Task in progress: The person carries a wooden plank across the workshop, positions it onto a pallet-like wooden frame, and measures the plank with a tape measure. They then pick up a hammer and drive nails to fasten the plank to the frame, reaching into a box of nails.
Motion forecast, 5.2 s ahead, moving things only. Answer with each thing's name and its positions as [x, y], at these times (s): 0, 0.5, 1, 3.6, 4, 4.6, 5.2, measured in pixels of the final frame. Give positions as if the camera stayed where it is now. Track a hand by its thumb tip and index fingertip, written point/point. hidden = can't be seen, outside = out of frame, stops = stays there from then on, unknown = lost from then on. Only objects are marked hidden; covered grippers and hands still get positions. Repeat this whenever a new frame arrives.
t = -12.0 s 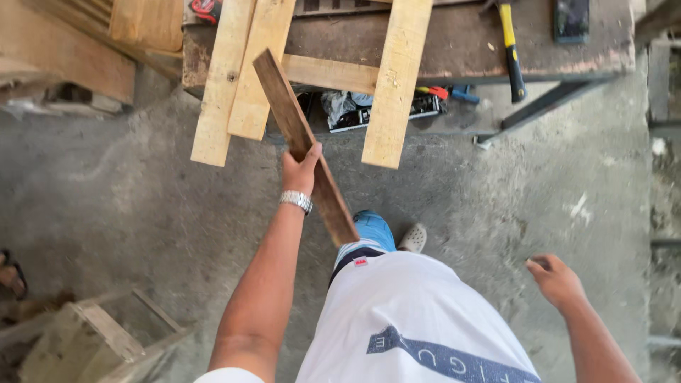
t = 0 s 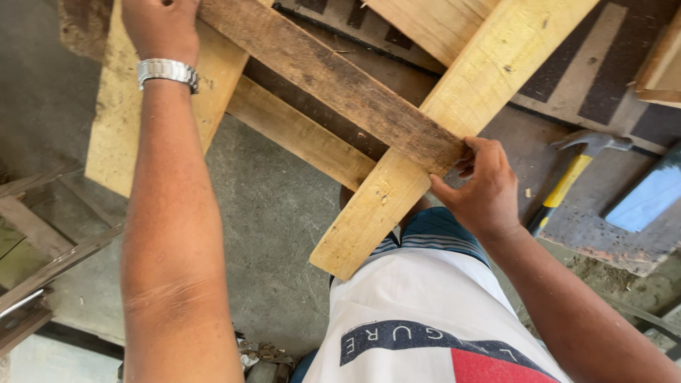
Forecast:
dark brown wooden plank: [317, 76] [325, 70] [326, 71] [345, 79] stops

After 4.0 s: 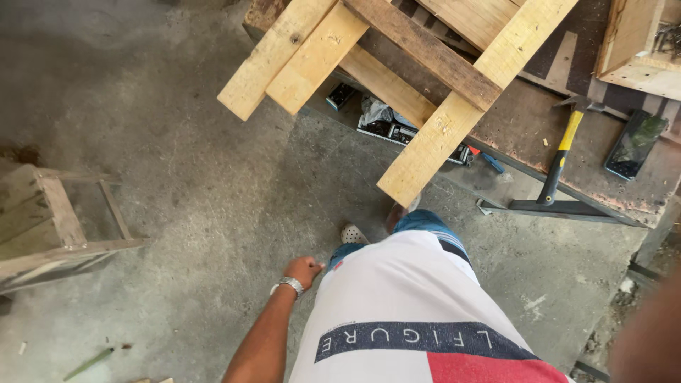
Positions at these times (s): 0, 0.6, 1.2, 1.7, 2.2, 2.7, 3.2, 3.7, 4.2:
red and black tape measure: hidden outside outside [313, 41] [328, 74] [308, 118] [243, 127] [328, 46] outside
left hand: [327, 265]/[318, 267] [298, 172]/[293, 165] outside [308, 66]/[323, 25] [315, 78]/[337, 92] [319, 118]/[317, 122] [272, 121]/[265, 137] [346, 28]/[344, 46] outside

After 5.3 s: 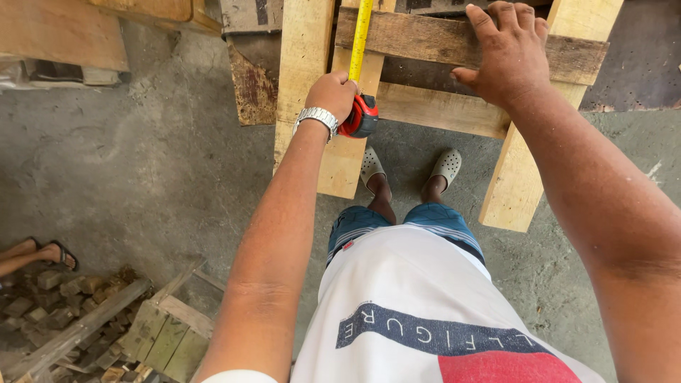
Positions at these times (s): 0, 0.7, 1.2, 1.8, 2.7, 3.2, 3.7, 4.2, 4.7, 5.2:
dark brown wooden plank: [468, 45] [465, 42] [462, 49] [460, 48] [464, 44] [464, 44] [471, 64] [474, 70] stops
red and black tape measure: [360, 116] [360, 117] [359, 117] [358, 116] [486, 146] [534, 150] stops
left hand: [353, 83]/[355, 90] [352, 85]/[354, 95] [351, 85]/[355, 95] [349, 83]/[352, 93] [490, 105]/[485, 114] [534, 112]/[530, 122] [530, 118]/[520, 127] stops
right hand: [456, 73]/[473, 9] [459, 73]/[471, 25] [456, 76]/[467, 29] [455, 75]/[466, 29] [579, 111]/[634, 50] [560, 99]/[604, 27] [557, 97]/[590, 45] [551, 97]/[582, 49] stops

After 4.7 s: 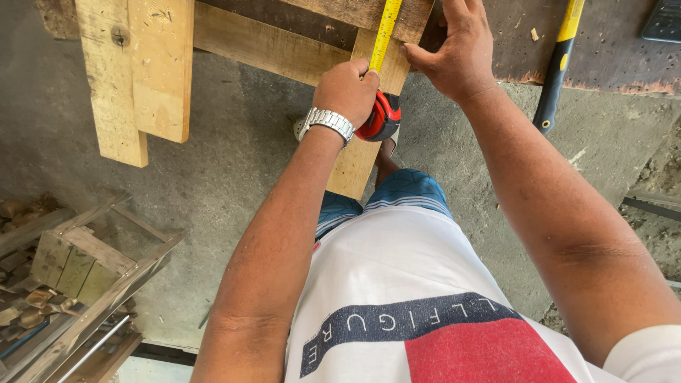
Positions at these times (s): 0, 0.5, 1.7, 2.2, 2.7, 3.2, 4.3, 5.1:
dark brown wooden plank: [313, 3] [314, 1] outside outside stops
red and black tape measure: [380, 117] [381, 116] [381, 115] [362, 87] [196, 222] [188, 257] outside outside
left hand: [373, 73]/[372, 82] [373, 73]/[373, 78] [375, 71]/[374, 76] [356, 29]/[370, 43] [173, 189]/[188, 188] [158, 229]/[170, 224] outside [260, 162]/[251, 146]
right hand: [410, 49]/outside [407, 48]/outside [411, 46]/outside [447, 41]/outside [460, 49]/[464, 33] [439, 97]/[447, 83] [433, 280]/[436, 276] [515, 179]/[530, 190]

